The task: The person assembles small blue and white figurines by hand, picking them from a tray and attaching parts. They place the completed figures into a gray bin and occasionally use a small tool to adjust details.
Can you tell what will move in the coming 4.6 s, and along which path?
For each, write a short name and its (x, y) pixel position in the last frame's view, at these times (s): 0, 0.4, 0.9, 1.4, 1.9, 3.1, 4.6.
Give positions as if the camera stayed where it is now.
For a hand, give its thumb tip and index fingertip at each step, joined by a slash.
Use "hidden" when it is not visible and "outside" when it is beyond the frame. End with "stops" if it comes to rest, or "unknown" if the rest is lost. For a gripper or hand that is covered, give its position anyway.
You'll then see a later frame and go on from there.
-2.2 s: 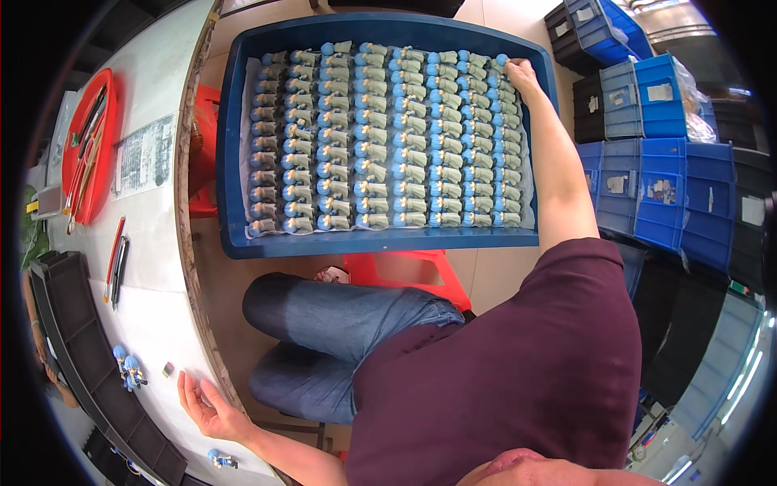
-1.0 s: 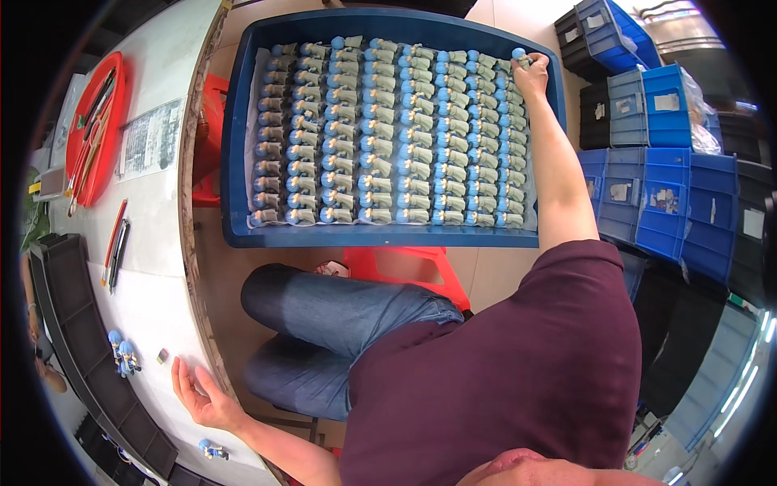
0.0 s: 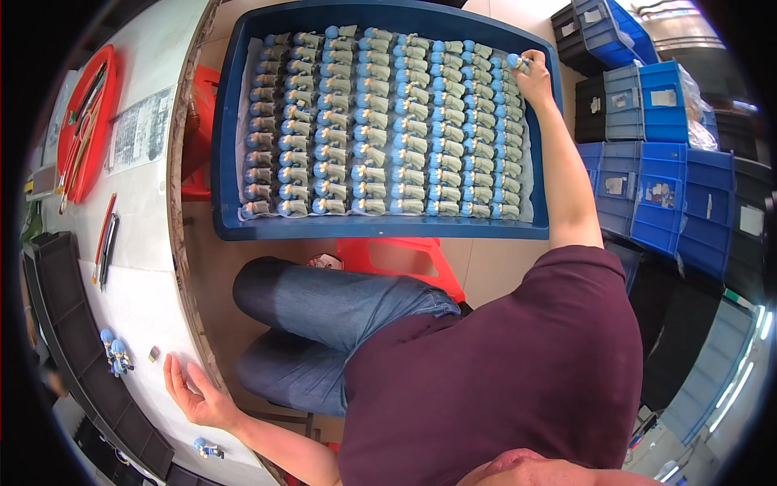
blue-haired figurine: (518, 63) (515, 83) (513, 94) (516, 112) (519, 142) (528, 63) (521, 70)
right hand: (511, 68)/(524, 57) (506, 86)/(521, 75) (506, 97)/(519, 85) (507, 116)/(519, 108) (509, 146)/(520, 137) (527, 64)/(534, 62) (526, 79)/(531, 72)

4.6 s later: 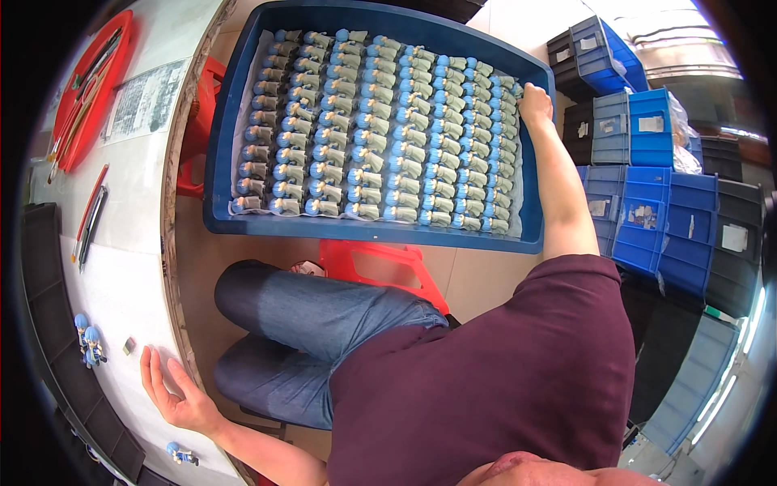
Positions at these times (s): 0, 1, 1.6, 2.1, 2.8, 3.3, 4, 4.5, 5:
blue-haired figurine: (182, 454) (182, 454) (182, 454) (180, 454) (171, 437) (172, 438) (172, 438) (185, 475) outside
left hand: (166, 363)/(152, 351) (166, 362)/(152, 349) (180, 366)/(167, 365) (178, 441)/(165, 445) (170, 440)/(157, 430) (169, 438)/(157, 427) (168, 437)/(156, 425) (184, 467)/(166, 461) outside
right hand: (521, 99)/(527, 93) (538, 83)/(537, 73) (329, 144)/(316, 127) (189, 434)/(176, 440) (180, 421)/(166, 420) (185, 426)/(168, 423) (186, 428)/(168, 424) (191, 424)/(167, 418) (185, 416)/(165, 409)

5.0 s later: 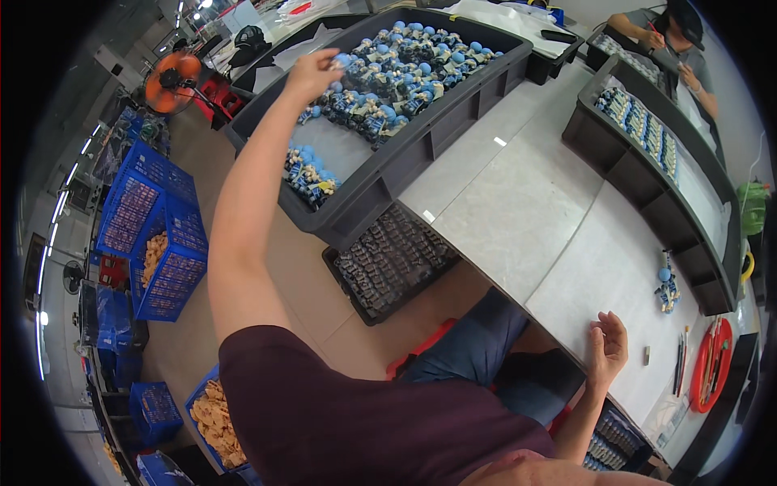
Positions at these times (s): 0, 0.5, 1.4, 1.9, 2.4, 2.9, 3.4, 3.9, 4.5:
blue-haired figurine: (339, 64) (310, 120) hidden hidden hidden hidden hidden hidden hidden
blue-haired figurine: (667, 296) (667, 296) (664, 299) (612, 325) (601, 317) stops
left hand: (339, 77)/(337, 55) (304, 124)/(310, 116) (557, 265)/(573, 265) (604, 309)/(612, 303) (606, 294)/(613, 298) (606, 296)/(611, 300) (604, 294)/(611, 298) (602, 304)/(612, 295) (602, 304)/(613, 293)
right hand: (597, 330)/(610, 313) (595, 331)/(607, 317) (663, 309)/(675, 292) (623, 330)/(622, 324) (608, 333)/(609, 318) (607, 337)/(608, 320) (605, 338)/(613, 321) (587, 337)/(618, 325) (585, 337)/(617, 325)

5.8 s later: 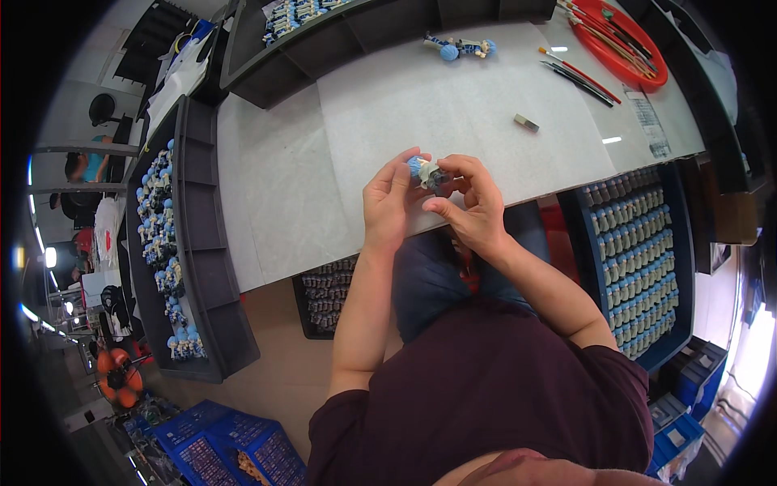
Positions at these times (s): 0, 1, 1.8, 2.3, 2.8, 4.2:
blue-haired figurine: (430, 174) (427, 183) (662, 206) (666, 345) (662, 341) (665, 336)
left hand: (400, 162)/(416, 150) (413, 182)/(415, 158) (390, 177)/(401, 159) (376, 167)/(387, 154) (374, 165)/(382, 152) (390, 175)/(396, 161)
right hand: (425, 207)/(440, 164) (474, 150)/(434, 165) (639, 213)/(647, 211) (662, 343)/(660, 352) (655, 338)/(655, 345) (664, 303)/(673, 299)

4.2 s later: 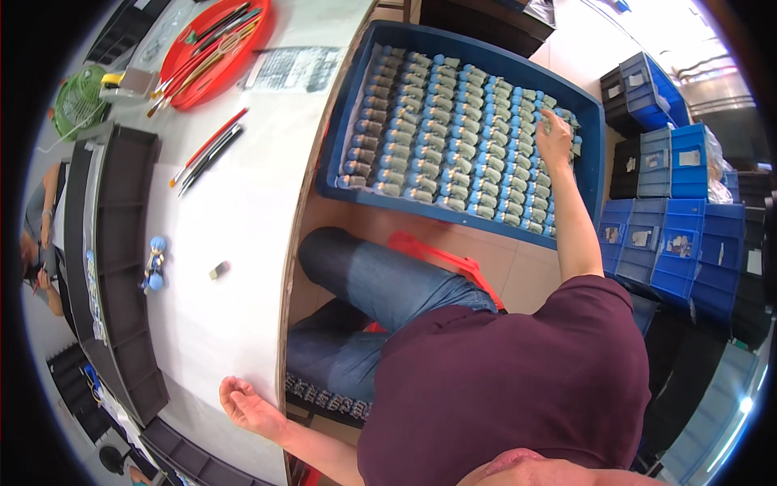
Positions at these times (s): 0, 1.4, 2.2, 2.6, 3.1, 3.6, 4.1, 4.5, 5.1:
blue-haired figurine: (157, 254) (225, 362) (236, 365) (237, 363) (238, 364) (237, 365) (238, 365) (239, 369) (234, 371)
left hand: (231, 394)/(225, 380) (226, 395)/(211, 381) (218, 403)/(212, 377) (217, 401)/(212, 375) (216, 403)/(212, 375) (215, 402)/(211, 376) (216, 400)/(212, 375) (220, 399)/(211, 381) (223, 404)/(210, 386)
right hand: (539, 123)/(541, 109) (213, 384)/(204, 362) (238, 381)/(234, 373) (241, 380)/(234, 370) (241, 382)/(234, 371) (242, 383)/(236, 373) (247, 387)/(237, 374) (254, 389)/(235, 373) (246, 380)/(225, 369)

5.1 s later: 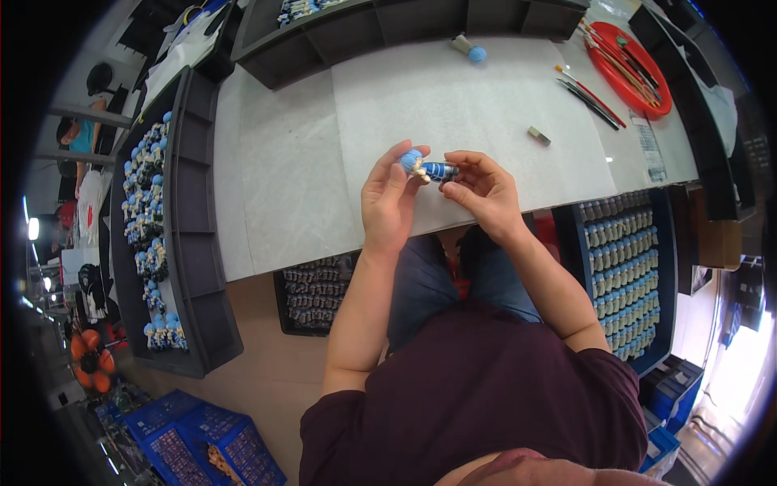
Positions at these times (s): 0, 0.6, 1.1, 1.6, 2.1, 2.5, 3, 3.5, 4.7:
blue-haired figurine: (427, 168) (438, 166) (439, 170) (442, 174) (446, 176) (448, 178) (450, 178) (449, 178) hidden
black pen-shaped tool: (589, 103) (584, 94) (539, 168) (523, 176) (522, 179) (522, 180) (522, 182) stops
left hand: (398, 164)/(406, 141) (432, 172)/(423, 154) (438, 179)/(432, 157) (437, 179)/(438, 161) (441, 181)/(445, 167) (441, 182)/(447, 171) stops
right hand: (449, 188)/(444, 158) (582, 95)/(582, 81) (515, 160)/(511, 147) (476, 182)/(492, 175) (476, 186)/(492, 179) (477, 188)/(493, 182) stops

